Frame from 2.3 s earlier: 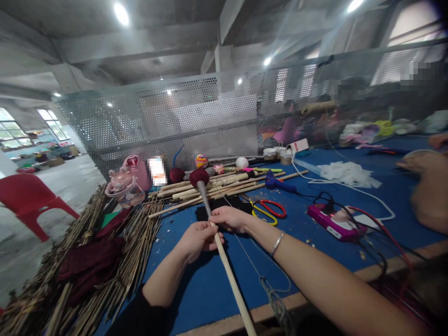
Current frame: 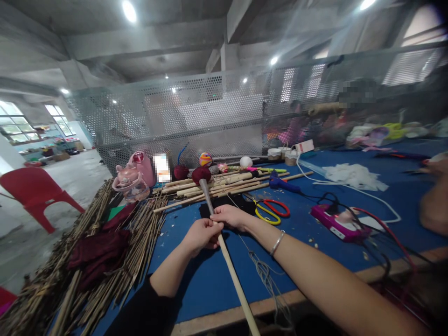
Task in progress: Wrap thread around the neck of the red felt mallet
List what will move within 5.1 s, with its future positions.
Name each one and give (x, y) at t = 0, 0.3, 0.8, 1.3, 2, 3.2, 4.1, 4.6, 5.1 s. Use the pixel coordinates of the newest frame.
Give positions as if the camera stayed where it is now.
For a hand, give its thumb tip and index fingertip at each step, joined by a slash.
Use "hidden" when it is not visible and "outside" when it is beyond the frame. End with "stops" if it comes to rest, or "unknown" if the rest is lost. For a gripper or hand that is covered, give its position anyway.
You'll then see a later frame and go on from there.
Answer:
gray thread: (262, 269) (261, 268) (262, 267) (261, 267) (258, 263) (256, 263) (252, 260) stops

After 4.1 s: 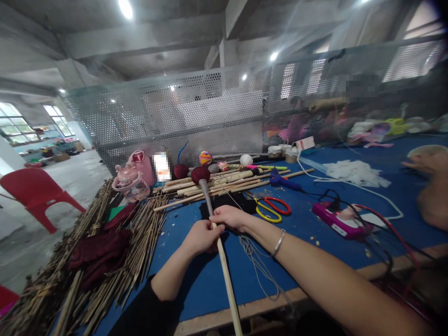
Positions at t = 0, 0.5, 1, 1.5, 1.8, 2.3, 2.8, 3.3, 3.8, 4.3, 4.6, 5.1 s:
red felt mallet with wooden handle: (221, 248) (223, 248) (224, 250) (223, 250) (228, 248) (228, 245) (221, 232) (221, 230) (222, 237) (227, 247) (227, 250) (225, 251)
gray thread: (253, 259) (253, 256) (255, 256) (253, 255) (254, 253) (255, 254) (254, 252) (252, 249) (254, 253) stops
left hand: (224, 226)/(218, 235) (225, 222)/(220, 235) (226, 226)/(221, 234) (225, 225)/(222, 230) (218, 217)/(215, 224) (210, 205)/(205, 195) (214, 171)/(205, 169) (211, 169)/(207, 168) (206, 175)/(194, 172) (228, 220)/(219, 232) (228, 222)/(220, 230) (227, 222)/(223, 229)
right hand: (208, 219)/(217, 221) (211, 217)/(217, 220) (214, 219)/(217, 223) (211, 217)/(216, 221) (214, 214)/(222, 216) (217, 217)/(224, 219) (216, 222)/(223, 223) (217, 221)/(223, 222) (216, 221)/(223, 222) (217, 220)/(222, 223) (213, 212)/(218, 216) (213, 212)/(220, 216)

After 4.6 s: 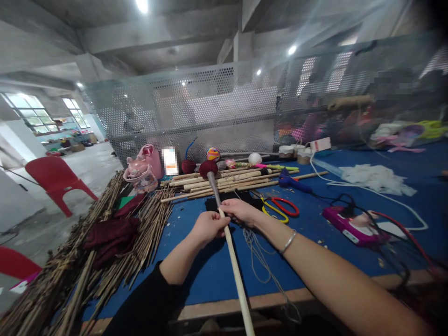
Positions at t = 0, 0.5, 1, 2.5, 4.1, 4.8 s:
red felt mallet with wooden handle: (230, 245) (229, 246) (228, 247) (186, 245) (186, 247) (202, 240)
gray thread: (255, 251) (255, 251) (258, 248) hidden (223, 266) (241, 254)
left hand: (233, 219)/(225, 226) (232, 218)/(228, 225) (232, 219)/(225, 223) (194, 198)/(196, 204) (197, 199)/(197, 206) (210, 208)/(213, 212)

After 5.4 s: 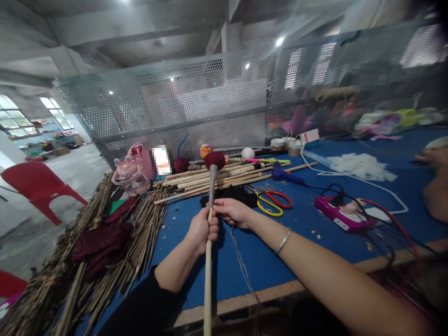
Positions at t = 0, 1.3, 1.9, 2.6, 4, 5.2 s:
red felt mallet with wooden handle: (209, 241) (226, 242) (225, 239) (226, 230) (224, 243) (214, 239)
gray thread: (239, 257) (248, 254) (245, 253) (247, 247) (248, 256) (248, 251)
left hand: (210, 205)/(212, 214) (228, 213)/(226, 218) (226, 214)/(223, 216) (209, 188)/(207, 180) (230, 216)/(224, 221) (213, 212)/(214, 215)
right hand: (211, 208)/(211, 210) (216, 203)/(219, 208) (214, 204)/(214, 209) (216, 202)/(222, 207) (212, 208)/(219, 212) (213, 213)/(213, 215)

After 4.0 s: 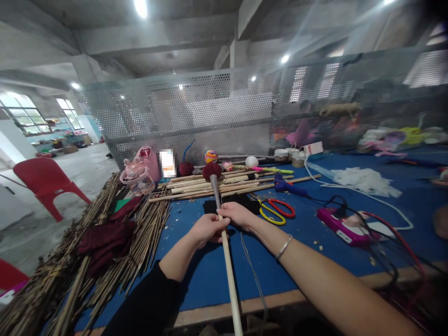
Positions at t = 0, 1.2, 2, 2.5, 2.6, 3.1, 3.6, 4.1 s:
red felt mallet with wooden handle: (226, 247) (215, 243) (222, 239) (216, 241) (223, 239) (224, 241) (224, 242) (228, 247)
left hand: (232, 220)/(227, 225) (216, 216)/(217, 219) (219, 207)/(223, 213) (228, 213)/(227, 219) (227, 210)/(231, 219) (227, 214)/(219, 225) (227, 214)/(224, 222) (229, 212)/(227, 219)

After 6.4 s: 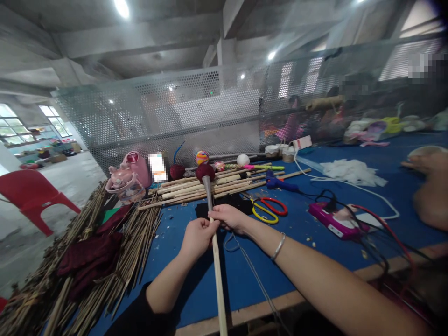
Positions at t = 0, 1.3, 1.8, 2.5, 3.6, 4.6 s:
red felt mallet with wooden handle: (216, 248) (215, 247) (221, 248) (215, 251) (209, 242) (206, 237)
left hand: (220, 220)/(214, 233) (217, 214)/(221, 225) (221, 219)/(218, 231) (221, 222)/(217, 227) (221, 217)/(214, 220) (218, 217)/(213, 217)

